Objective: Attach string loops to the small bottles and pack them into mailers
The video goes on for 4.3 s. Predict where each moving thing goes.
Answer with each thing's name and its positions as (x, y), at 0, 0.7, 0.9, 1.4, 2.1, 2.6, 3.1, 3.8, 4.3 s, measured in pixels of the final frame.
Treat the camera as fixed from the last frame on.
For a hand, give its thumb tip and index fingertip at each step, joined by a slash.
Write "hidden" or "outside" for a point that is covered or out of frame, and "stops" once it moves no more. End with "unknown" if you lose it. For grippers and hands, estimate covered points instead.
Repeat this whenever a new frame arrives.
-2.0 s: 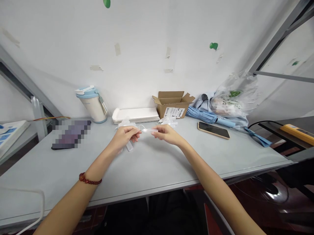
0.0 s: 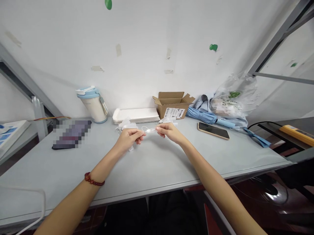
small clear bottle with white cap and string loop: (151, 130) (144, 127) (133, 121) (126, 121) (128, 123) (127, 122) hidden hidden hidden
small clear bottle with white cap and string loop: hidden hidden hidden hidden (168, 127) (165, 128) (153, 133) stops
left hand: (145, 132)/(146, 136) (137, 127)/(135, 131) (126, 123)/(125, 125) (120, 122)/(119, 124) (124, 125)/(122, 128) (121, 123)/(120, 123) (146, 136)/(146, 132) (149, 144)/(147, 146) (146, 139)/(144, 142)
right hand: (156, 128)/(160, 135) (155, 131)/(155, 131) (165, 128)/(163, 125) (170, 129)/(167, 126) (171, 130)/(167, 128) (165, 130)/(163, 131) (154, 133)/(152, 136) stops

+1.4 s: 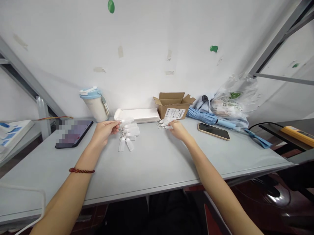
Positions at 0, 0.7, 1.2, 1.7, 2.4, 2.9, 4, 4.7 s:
small clear bottle with white cap and string loop: hidden (168, 128) (165, 128) (154, 133) (153, 135) (154, 134) (153, 136) (153, 137)
left hand: (121, 122)/(120, 124) (125, 125)/(123, 128) (122, 123)/(122, 123) (146, 136)/(147, 132) (149, 144)/(148, 146) (147, 139)/(145, 141) stops
right hand: (171, 129)/(167, 127) (171, 130)/(168, 129) (166, 130)/(164, 131) (154, 133)/(152, 136) (153, 132)/(152, 135) (154, 131)/(152, 135) (153, 133)/(152, 137) (153, 134)/(152, 138)

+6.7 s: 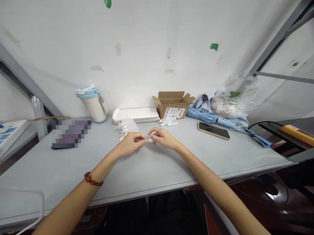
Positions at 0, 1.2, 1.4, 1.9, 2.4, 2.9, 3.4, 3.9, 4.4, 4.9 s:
small clear bottle with white cap and string loop: (151, 139) (148, 132) (148, 131) (148, 133) (148, 134) (148, 133) (148, 132) (147, 131) (142, 137) (140, 143)
left hand: (148, 142)/(146, 145) (144, 134)/(140, 139) (141, 129)/(141, 135) (144, 134)/(141, 138) (144, 135)/(141, 139) (144, 134)/(140, 138) (142, 132)/(140, 136) (142, 132)/(139, 137) (136, 136)/(131, 141) (134, 134)/(131, 138)
right hand: (151, 137)/(148, 137) (151, 132)/(150, 134) (152, 131)/(150, 132) (151, 133)/(150, 135) (151, 133)/(150, 135) (151, 132)/(149, 134) (151, 130)/(152, 136) (150, 132)/(149, 134) (158, 128)/(157, 127) (167, 127)/(163, 122)

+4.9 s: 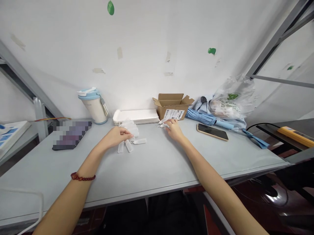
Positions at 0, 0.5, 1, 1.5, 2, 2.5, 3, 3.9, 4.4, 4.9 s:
small clear bottle with white cap and string loop: (165, 125) (164, 126) (158, 126) (154, 131) (153, 133) stops
left hand: (134, 135)/(131, 139) (137, 132)/(133, 139) (141, 134)/(139, 138) (146, 137)/(146, 137) (146, 133)/(144, 138) stops
right hand: (167, 128)/(163, 123) (166, 130)/(162, 126) (158, 127)/(156, 128) (155, 128)/(154, 133) (153, 129)/(155, 136) stops

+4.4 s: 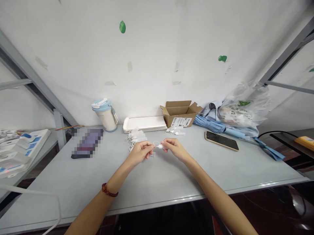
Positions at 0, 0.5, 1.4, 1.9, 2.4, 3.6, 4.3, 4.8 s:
small clear bottle with white cap and string loop: (161, 146) (162, 146) (160, 149) (160, 150) (158, 151) (158, 149) (153, 147) (155, 145)
left hand: (155, 145)/(154, 151) (155, 146)/(153, 151) (157, 149)/(155, 153) (158, 150)/(155, 155) (156, 152)/(153, 154) (200, 219)/(194, 221) (193, 173)/(192, 159) (151, 142)/(153, 143)
right hand: (161, 141)/(165, 150) (161, 141)/(165, 150) (160, 145)/(163, 151) (159, 146)/(161, 151) (157, 148)/(160, 153) (158, 145)/(161, 149) (154, 146)/(152, 143) (176, 133)/(174, 131)

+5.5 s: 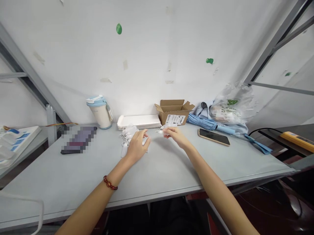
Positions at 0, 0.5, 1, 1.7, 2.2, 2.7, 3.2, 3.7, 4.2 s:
small clear bottle with white cap and string loop: (162, 131) (159, 134) (158, 135) (158, 135) (156, 136) (155, 137) (155, 136) (154, 138) (154, 140)
left hand: (149, 138)/(150, 131) (152, 135)/(152, 138) (152, 135)/(152, 138) (153, 135)/(152, 138) (152, 136)/(151, 139) (152, 138)/(152, 142) (150, 135)/(151, 138) (153, 137)/(152, 142) (151, 141)/(150, 145)
right hand: (164, 130)/(163, 135) (160, 131)/(162, 136) (159, 132)/(160, 137) (158, 132)/(160, 137) (157, 132)/(160, 139) (156, 134)/(159, 140) (157, 132)/(158, 137) (155, 134)/(157, 139) (155, 136)/(157, 141)

